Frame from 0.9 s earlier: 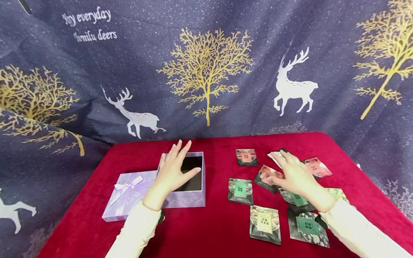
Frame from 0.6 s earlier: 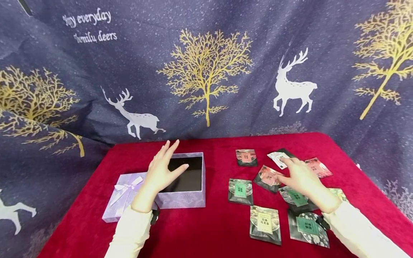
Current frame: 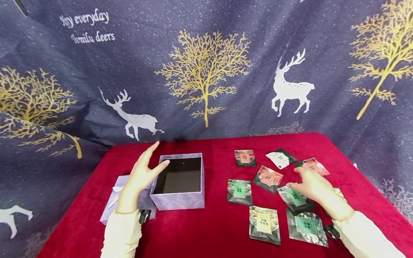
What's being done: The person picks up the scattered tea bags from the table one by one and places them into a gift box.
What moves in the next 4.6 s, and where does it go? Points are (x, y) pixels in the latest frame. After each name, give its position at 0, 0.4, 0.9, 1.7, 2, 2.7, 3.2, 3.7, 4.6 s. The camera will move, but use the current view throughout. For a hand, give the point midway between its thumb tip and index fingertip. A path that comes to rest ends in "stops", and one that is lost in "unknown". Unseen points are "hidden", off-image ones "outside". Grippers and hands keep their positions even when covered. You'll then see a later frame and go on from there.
green-label tea bag: (296, 199) (296, 199) (296, 199) (295, 198) (294, 196) (296, 190) (282, 178) (260, 170) (230, 166)
left hand: (161, 153) (155, 157) (156, 163) (159, 167) stops
right hand: (292, 179) (299, 183) (301, 191) (300, 197) (299, 194) (301, 186) (288, 177) (266, 168) (238, 162)

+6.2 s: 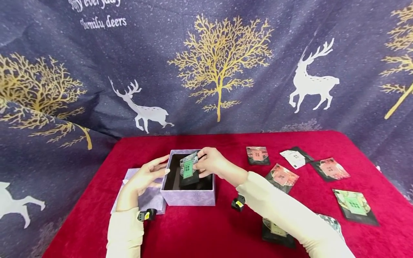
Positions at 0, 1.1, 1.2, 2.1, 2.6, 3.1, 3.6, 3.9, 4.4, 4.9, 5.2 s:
green-label tea bag: (189, 169) (188, 181) stops
yellow-label tea bag: (278, 232) (278, 232) (278, 232) (278, 232) (278, 232) (277, 228) (279, 228) (280, 229) (278, 226) (264, 209) (255, 198)
right hand: (194, 164) (204, 173) (208, 175) (251, 193) (264, 206) (272, 216) (274, 218) (277, 218) (279, 214) unknown

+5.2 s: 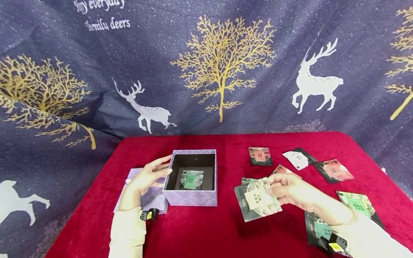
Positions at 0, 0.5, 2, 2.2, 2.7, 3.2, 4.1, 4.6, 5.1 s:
yellow-label tea bag: (257, 199) (241, 188) (196, 166) (193, 168) (193, 180) (196, 183) stops
right hand: (266, 192) (248, 178) (196, 154) (193, 157) (187, 164) (197, 153) (236, 161) (253, 174) (262, 184)

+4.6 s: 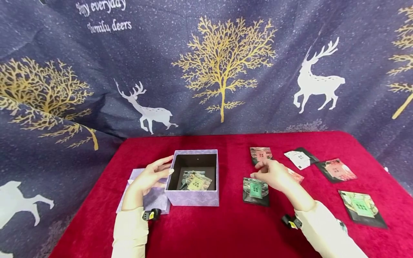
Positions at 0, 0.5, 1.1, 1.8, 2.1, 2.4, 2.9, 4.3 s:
green-label tea bag: (256, 191) (256, 191) (255, 192) (253, 191) (253, 190) (251, 191) (248, 192) (243, 180)
right hand: (254, 174) (264, 184) (261, 191) (259, 190) (259, 189) (259, 184) (256, 185) (252, 172)

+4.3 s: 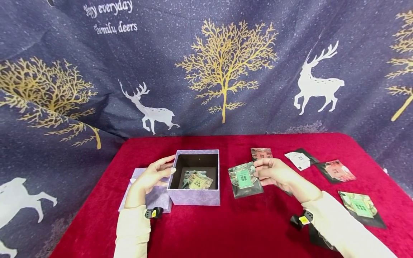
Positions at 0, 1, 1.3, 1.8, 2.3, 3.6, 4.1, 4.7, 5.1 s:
green-label tea bag: (245, 179) (223, 159) (213, 161) (205, 164) (194, 168) (191, 180) stops
right hand: (253, 172) (233, 153) (222, 154) (213, 156) (201, 159) (205, 165) (217, 178) (249, 188) (262, 194)

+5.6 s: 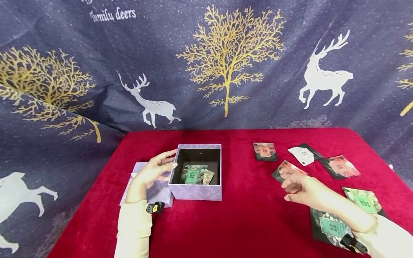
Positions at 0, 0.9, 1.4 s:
teal-label tea bag: (332, 227) (332, 227) (346, 230)
right hand: (284, 196) (319, 213) (322, 213)

